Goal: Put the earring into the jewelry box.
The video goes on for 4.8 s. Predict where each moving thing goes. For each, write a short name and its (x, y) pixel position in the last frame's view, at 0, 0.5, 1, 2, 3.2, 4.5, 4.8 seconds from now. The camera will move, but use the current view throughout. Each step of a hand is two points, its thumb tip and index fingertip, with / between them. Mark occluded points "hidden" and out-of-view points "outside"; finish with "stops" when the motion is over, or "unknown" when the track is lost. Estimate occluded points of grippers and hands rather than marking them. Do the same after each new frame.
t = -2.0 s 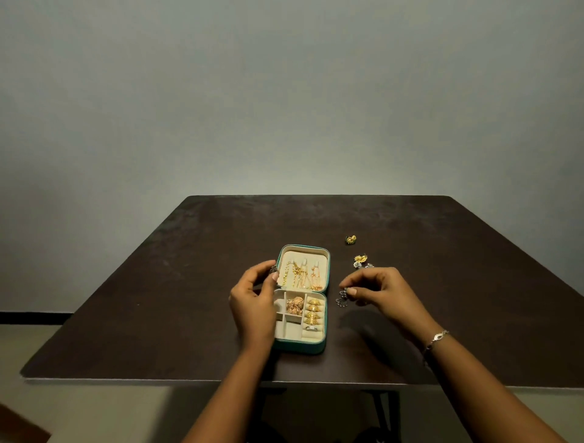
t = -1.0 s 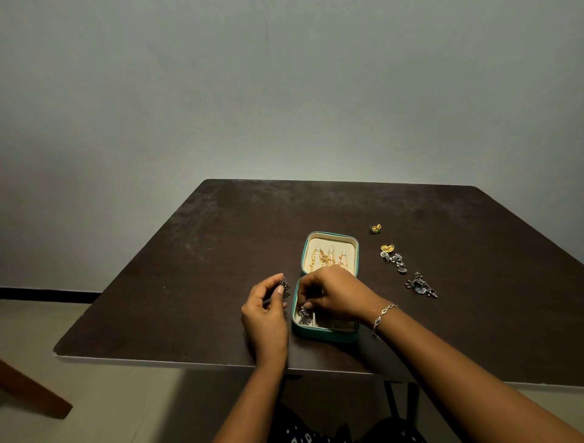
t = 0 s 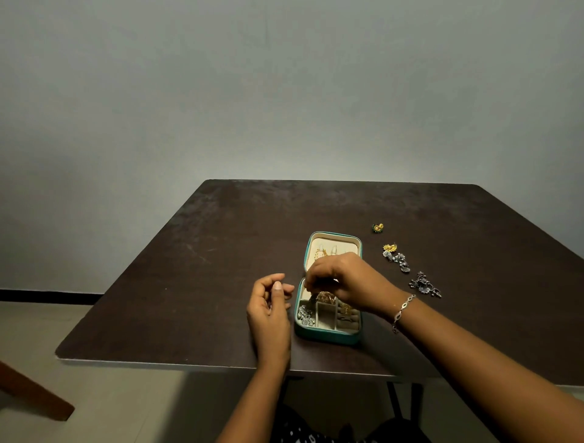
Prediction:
silver bell earring: (312, 296) (308, 317) (306, 315) stops
left hand: (275, 283)/(284, 275) (271, 283)/(280, 276) (271, 284)/(280, 276) (271, 285)/(279, 276) (398, 279)/(403, 273) (408, 276)/(413, 278) (413, 278)/(419, 280)
right hand: (313, 284)/(306, 287) (331, 310)/(311, 311) (322, 309)/(311, 308) (343, 303)/(327, 300) (420, 285)/(415, 272) (425, 289)/(420, 279) (421, 286)/(418, 277)

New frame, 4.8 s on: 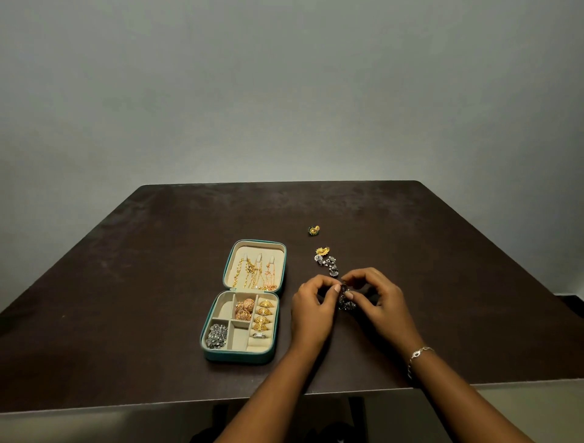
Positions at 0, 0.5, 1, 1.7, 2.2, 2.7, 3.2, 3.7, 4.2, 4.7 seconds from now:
dark metal dangling earring: (343, 298) (339, 305) (344, 293) (340, 278) (328, 276) (327, 288) (344, 288) (339, 288) (319, 270) (269, 262)
dark metal dangling earring: (348, 301) (346, 307) (346, 306) (347, 302) (348, 303) (347, 301) (357, 305) (348, 293) (351, 268) (315, 254)
left hand: (338, 285)/(344, 287) (336, 289)/(347, 293) (324, 281)/(332, 270) (347, 262)/(348, 252) (333, 264)/(336, 254) (333, 279)/(336, 272) (354, 291)/(354, 279) (351, 276)/(353, 274) (328, 250)/(334, 244) (282, 237)/(285, 230)
right hand: (346, 293)/(342, 284) (341, 296)/(340, 294) (348, 274)/(347, 271) (348, 260)/(343, 255) (363, 303)/(356, 298) (357, 299)/(355, 302) (361, 283)/(361, 288) (351, 279)/(349, 276) (357, 249)/(351, 248) (323, 232)/(316, 232)

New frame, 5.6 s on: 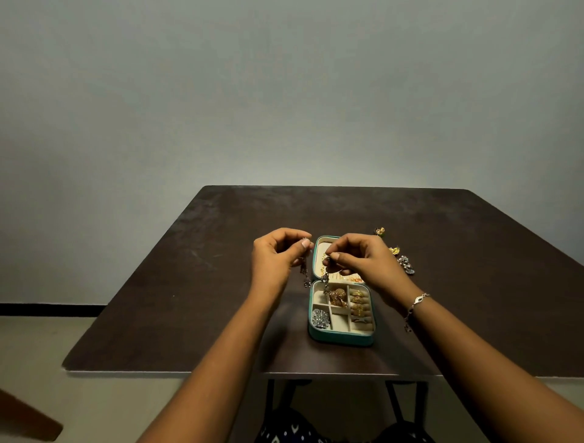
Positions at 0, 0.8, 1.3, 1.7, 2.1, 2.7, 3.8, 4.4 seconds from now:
dark metal dangling earring: (306, 269) (304, 272) (319, 283) (319, 290) (318, 294) stops
dark metal dangling earring: (327, 276) (318, 293) (318, 297) (318, 297) (318, 297) hidden hidden hidden
left hand: (308, 243)/(313, 237) (304, 252)/(309, 246) (320, 259)/(325, 253) (323, 272)/(324, 267) (321, 281)/(323, 277) (318, 286)/(317, 284) (374, 220)/(375, 219) (378, 229)/(378, 229)
right hand: (332, 254)/(326, 254) (319, 277)/(312, 276) (395, 275)/(385, 272) (407, 295)/(400, 294) (410, 297)/(401, 294) (409, 297)/(402, 295) (391, 246)/(390, 244) (397, 245)/(396, 247)

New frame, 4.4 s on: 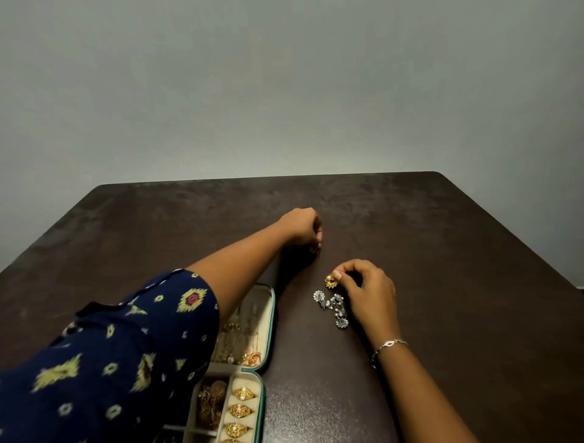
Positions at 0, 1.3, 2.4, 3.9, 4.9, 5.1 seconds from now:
gold and green bell earring: (331, 281) (312, 309) outside stops
gold and green bell earring: (315, 248) (216, 314) (177, 374) outside outside outside
left hand: (317, 244)/(317, 243) (218, 297)/(225, 290) (172, 367)/(179, 353) (215, 426)/(222, 424) (205, 442)/(214, 442) (164, 398)/(181, 399)
right hand: (336, 273)/(333, 277) (322, 297)/(314, 289) outside (332, 378)/(321, 385) (333, 388)/(323, 394) outside/(261, 415)

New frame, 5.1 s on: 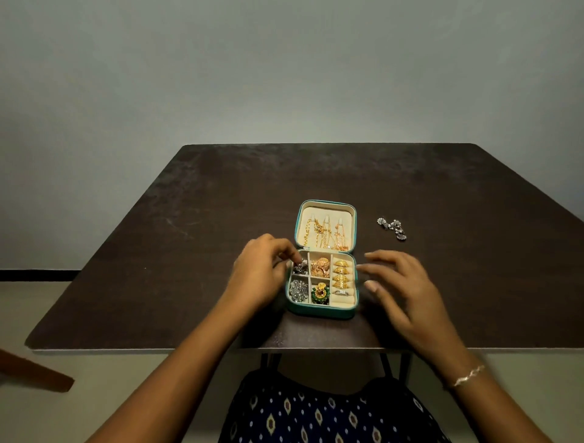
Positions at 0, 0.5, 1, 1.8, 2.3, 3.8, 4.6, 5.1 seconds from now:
silver crystal drop earring: (399, 232) (399, 232) (399, 232) (399, 232) (399, 232) (408, 262) (391, 258) (389, 254)
silver crystal drop earring: (385, 224) (385, 224) (385, 224) (385, 224) (385, 224) (385, 224) (377, 220) (407, 240)
left hand: (290, 258)/(302, 259) (305, 305)/(293, 291) (326, 314)/(304, 254) (363, 281)/(335, 235) (430, 268)/(416, 239) (405, 244)/(408, 243) (382, 238)/(396, 234) (386, 236)/(395, 232)
right hand: (367, 280)/(357, 268) (325, 319)/(320, 286) (314, 307)/(321, 264) (367, 318)/(352, 260) (413, 240)/(408, 226) (423, 235)/(418, 233) (373, 216)/(374, 219) (406, 217)/(405, 218)

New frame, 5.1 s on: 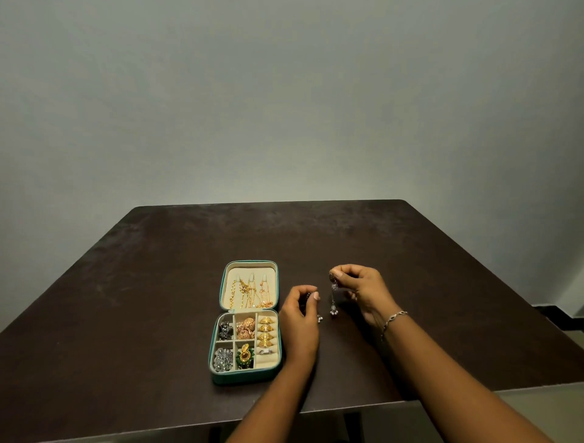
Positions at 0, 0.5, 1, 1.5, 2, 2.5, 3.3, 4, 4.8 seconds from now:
silver crystal drop earring: (318, 311) (328, 314) (325, 309) (335, 309) (345, 309) (339, 297) (257, 304) (222, 305) (195, 311)
silver crystal drop earring: (333, 296) (336, 311) (338, 311) (372, 296) (383, 291) (366, 296) (287, 335) (234, 341) (218, 318)
left hand: (314, 294)/(319, 289) (327, 299)/(329, 299) (327, 298)/(332, 297) (326, 295)/(332, 293) (344, 282)/(353, 278) (338, 273)/(349, 274) (260, 276)/(267, 273) (219, 282)/(226, 282) (197, 283)/(202, 284)
right hand: (332, 274)/(330, 275) (330, 292)/(327, 294) (343, 293)/(339, 291) (375, 275)/(372, 274) (378, 271)/(378, 269) (367, 275)/(364, 274) (279, 299)/(267, 300) (225, 327)/(222, 319) (226, 306)/(216, 299)

